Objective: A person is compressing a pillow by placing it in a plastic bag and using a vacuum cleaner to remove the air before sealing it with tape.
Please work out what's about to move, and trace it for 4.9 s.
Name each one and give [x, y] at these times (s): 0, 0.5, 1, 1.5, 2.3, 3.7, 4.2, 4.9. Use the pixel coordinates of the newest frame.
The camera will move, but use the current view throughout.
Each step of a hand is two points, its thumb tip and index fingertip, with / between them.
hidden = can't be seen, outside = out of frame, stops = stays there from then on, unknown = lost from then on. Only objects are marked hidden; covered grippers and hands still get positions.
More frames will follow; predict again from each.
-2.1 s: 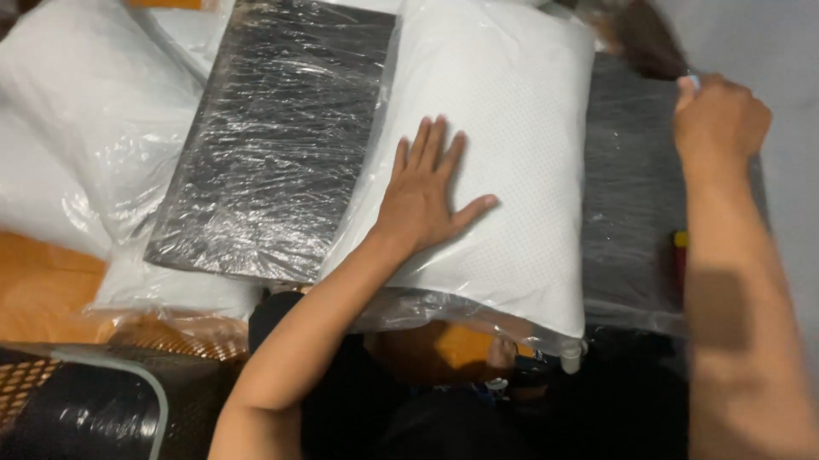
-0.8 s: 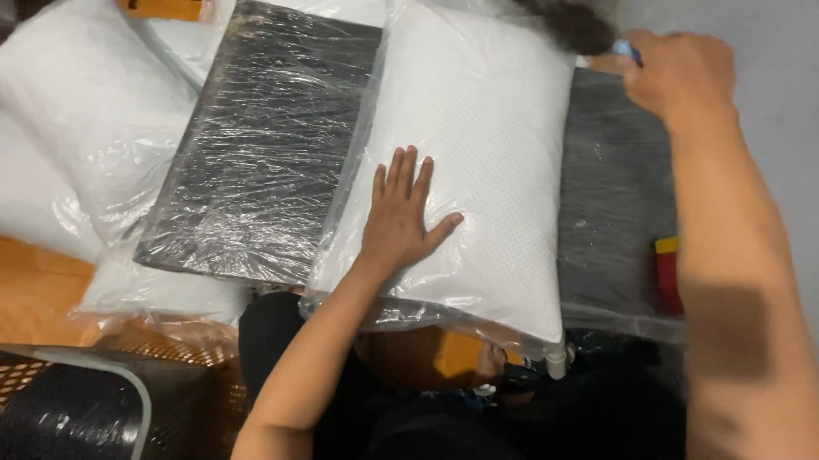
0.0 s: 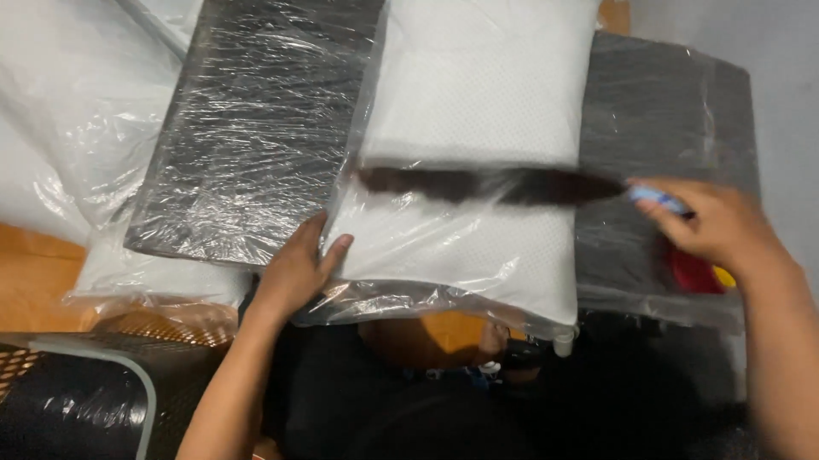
white pillow in clear plastic bag: [471, 134] [470, 121] [468, 126] [457, 124] [543, 13] [471, 129] [460, 131] [471, 114]
feather duster with blue handle: [499, 185] [476, 277] [700, 113] [597, 37] hidden [695, 181] [618, 130] [429, 323]
left hand: [345, 242]/[328, 229] [332, 223]/[316, 224] [328, 195]/[295, 185] [382, 89]/[357, 115] [394, 19]/[392, 16] [330, 270]/[312, 249] [371, 308]/[367, 299] [396, 326]/[397, 316]
right hand: [651, 204]/[652, 184] [614, 314]/[624, 297] [632, 235]/[628, 248] [559, 109]/[551, 125] [757, 23]/[733, 31] [585, 280]/[603, 295] [638, 243]/[647, 222] [557, 324]/[533, 296]

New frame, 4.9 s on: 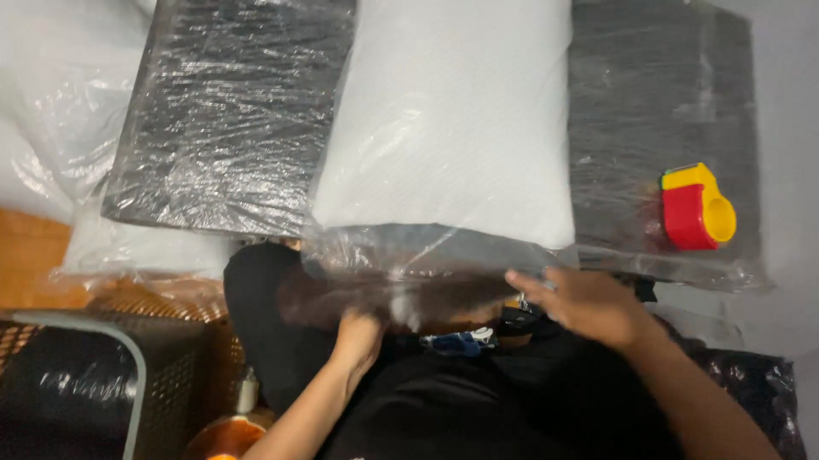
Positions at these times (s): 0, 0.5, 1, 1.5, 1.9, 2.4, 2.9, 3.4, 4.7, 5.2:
white pillow in clear plastic bag: [454, 87] [443, 96] [448, 99] [443, 93] [441, 89] [448, 78] [455, 84] [456, 84] [435, 83] [436, 95]
feather duster with blue handle: [422, 300] [565, 77] outside outside [461, 72] [479, 248] [758, 84] [726, 105] [693, 122] [693, 122]
left hand: [390, 305]/[391, 295] [389, 293]/[404, 289] [387, 299]/[400, 296] [384, 297]/[399, 294] [385, 292]/[399, 293] [381, 295]/[391, 290] [375, 286]/[388, 281] [311, 262]/[315, 253] [352, 207]/[323, 207] [321, 226]/[291, 213]
right hand: [550, 295]/[525, 268] [603, 196]/[620, 169] [600, 18]/[625, 11] [606, 6]/[624, 8] [586, 153]/[592, 136] [610, 256]/[615, 239] [739, 181]/[755, 176] [682, 175]/[718, 154] [521, 212]/[523, 233] [535, 232]/[544, 255]

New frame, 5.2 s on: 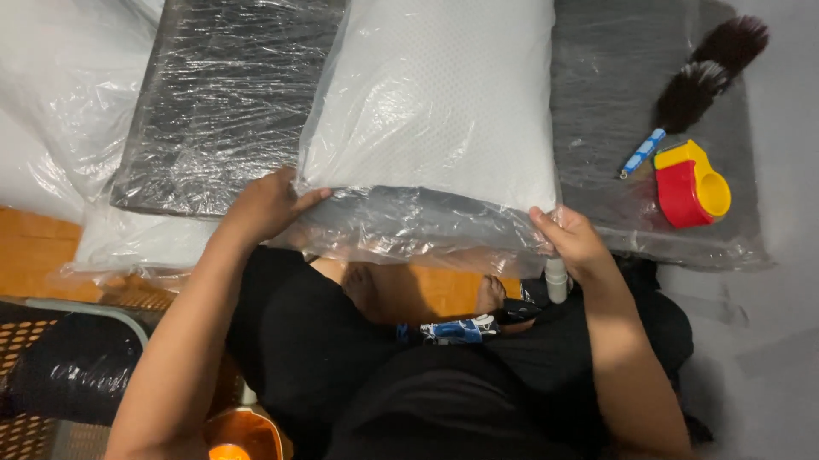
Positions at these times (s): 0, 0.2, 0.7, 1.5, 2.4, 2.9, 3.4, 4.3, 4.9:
white pillow in clear plastic bag: [442, 66] [439, 66] [438, 86] [440, 81] [431, 81] [424, 78] [423, 82] [431, 78] [431, 78]
grey vacuum hose nozzle: [557, 280] [557, 280] [557, 280] [575, 260] [540, 257] [545, 257] [535, 255] [549, 244] [526, 251]
left hand: [328, 194]/[297, 184] [310, 195]/[275, 173] [482, 291]/[472, 278] [507, 243]/[505, 245] [522, 233]/[509, 233] [523, 228]/[513, 234] [519, 240]/[515, 241] [529, 235]/[522, 225] [533, 222]/[526, 222]
right hand: [537, 205]/[546, 228] [535, 216]/[535, 224] [604, 213]/[585, 232] [556, 261]/[576, 245] [536, 271]/[541, 241] [541, 269]/[557, 229] [534, 267]/[559, 223] [546, 254]/[553, 224] [515, 266]/[534, 244]

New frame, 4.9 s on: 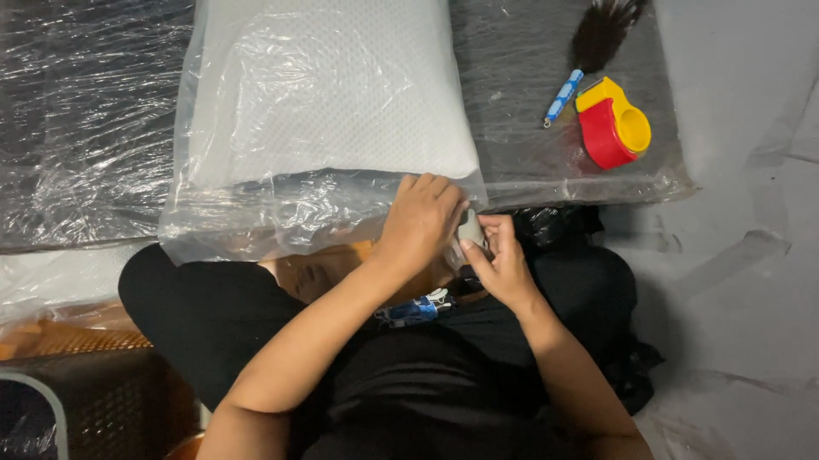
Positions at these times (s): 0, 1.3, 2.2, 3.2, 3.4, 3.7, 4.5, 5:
grey vacuum hose nozzle: [470, 229] [477, 213] [477, 211] [484, 217] [488, 219] [483, 215] stops
left hand: [465, 200]/[458, 201] [459, 223]/[453, 226] [458, 201]/[454, 203] [486, 253]/[470, 270] [478, 217]/[459, 216] [469, 193]/[451, 187] [475, 227]/[457, 221] [451, 203]/[448, 210]
right hand: [462, 245]/[478, 220] [471, 231]/[493, 190] [470, 225]/[497, 187] [469, 223]/[507, 190] [474, 222]/[499, 184] [472, 218]/[501, 185] [475, 211]/[494, 196] [473, 209]/[494, 199]

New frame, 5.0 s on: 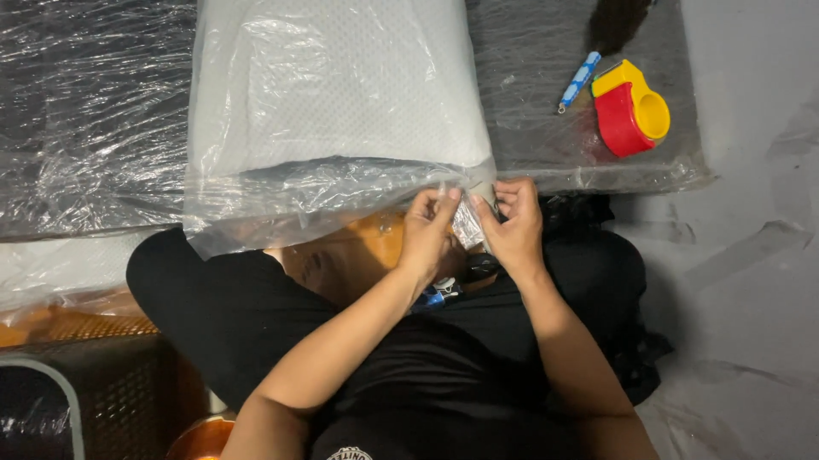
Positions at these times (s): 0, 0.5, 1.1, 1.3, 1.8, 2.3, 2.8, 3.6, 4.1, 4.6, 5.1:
white pillow in clear plastic bag: [335, 49] [336, 55] [337, 54] [337, 57] [337, 55] [334, 47] [338, 49] [336, 48] [340, 42] [343, 39] [349, 36]
left hand: [455, 193]/[452, 201] [465, 208]/[451, 216] [458, 197]/[454, 194] [460, 201]/[449, 198] [466, 208]/[458, 198] [470, 212]/[461, 196] [475, 206]/[470, 205] [472, 182]/[468, 193] [466, 197]/[474, 200] [460, 202]/[476, 213] [463, 203]/[461, 209]
right hand: [477, 200]/[498, 189] [472, 201]/[497, 186] [472, 203]/[495, 186] [477, 206]/[497, 183] [477, 206]/[493, 188] [467, 207]/[492, 179] [478, 192]/[493, 180] [474, 201]/[486, 180] [483, 201]/[490, 185] [455, 181]/[459, 206] [449, 201]/[451, 212]

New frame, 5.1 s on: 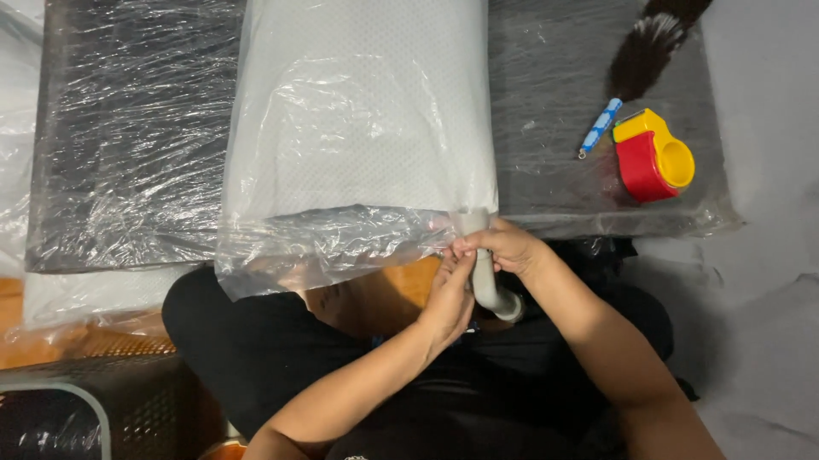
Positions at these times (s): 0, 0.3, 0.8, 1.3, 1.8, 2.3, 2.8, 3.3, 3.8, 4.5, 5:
grey vacuum hose nozzle: [479, 249] [483, 247] [482, 249] [479, 243] [475, 239] [478, 239] [481, 236] [486, 232] stops
left hand: [472, 243]/[470, 248] [473, 243]/[479, 251] [482, 242]/[489, 242] [483, 250]/[484, 236] [479, 242]/[472, 238] [481, 240]/[470, 245] [488, 238]/[474, 247] [491, 240]/[474, 246] [499, 238]/[483, 242] [490, 237]/[474, 226] [485, 241]/[507, 255]
right hand: [458, 239]/[460, 249] [476, 193]/[467, 241] [454, 234]/[464, 249] [479, 219]/[474, 231] [490, 235]/[494, 231] [498, 229]/[505, 217] [509, 231]/[506, 224] [516, 228]/[503, 242] [516, 226]/[517, 239] [508, 237]/[517, 232] [501, 207]/[491, 234]

